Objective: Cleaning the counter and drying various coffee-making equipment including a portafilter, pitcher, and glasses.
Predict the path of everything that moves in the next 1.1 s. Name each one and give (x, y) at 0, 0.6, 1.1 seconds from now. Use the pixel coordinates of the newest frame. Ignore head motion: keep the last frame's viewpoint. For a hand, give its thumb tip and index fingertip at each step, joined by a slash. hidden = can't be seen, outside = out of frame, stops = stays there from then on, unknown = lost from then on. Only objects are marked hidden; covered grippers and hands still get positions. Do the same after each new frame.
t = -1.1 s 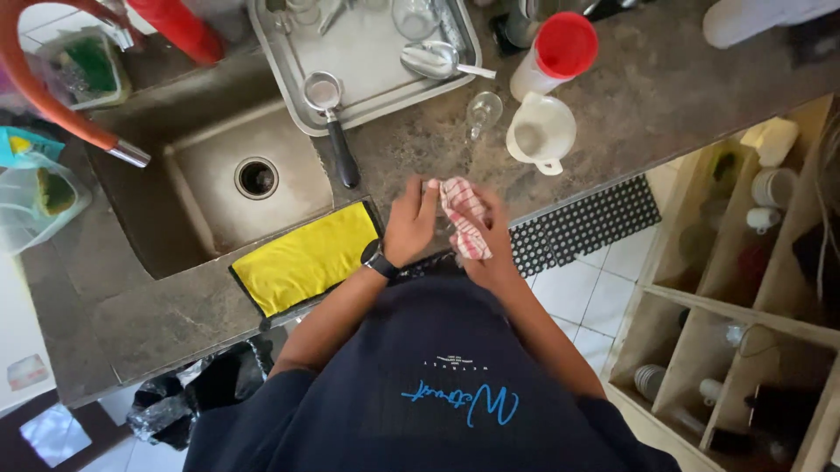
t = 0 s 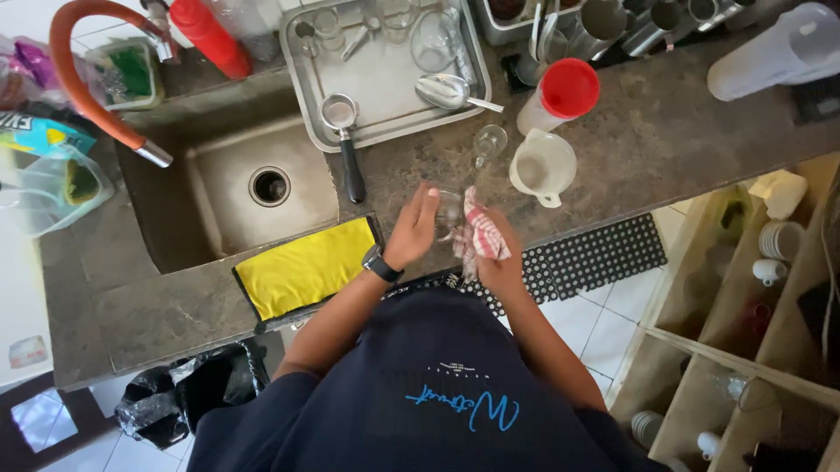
red and white checkered cloth: (480, 235) (474, 232) (478, 208)
left hand: (438, 195)/(430, 172) (419, 185)/(421, 175) (439, 194)/(425, 167)
right hand: (475, 240)/(472, 210) (469, 233)/(469, 201) (458, 223)/(469, 201)

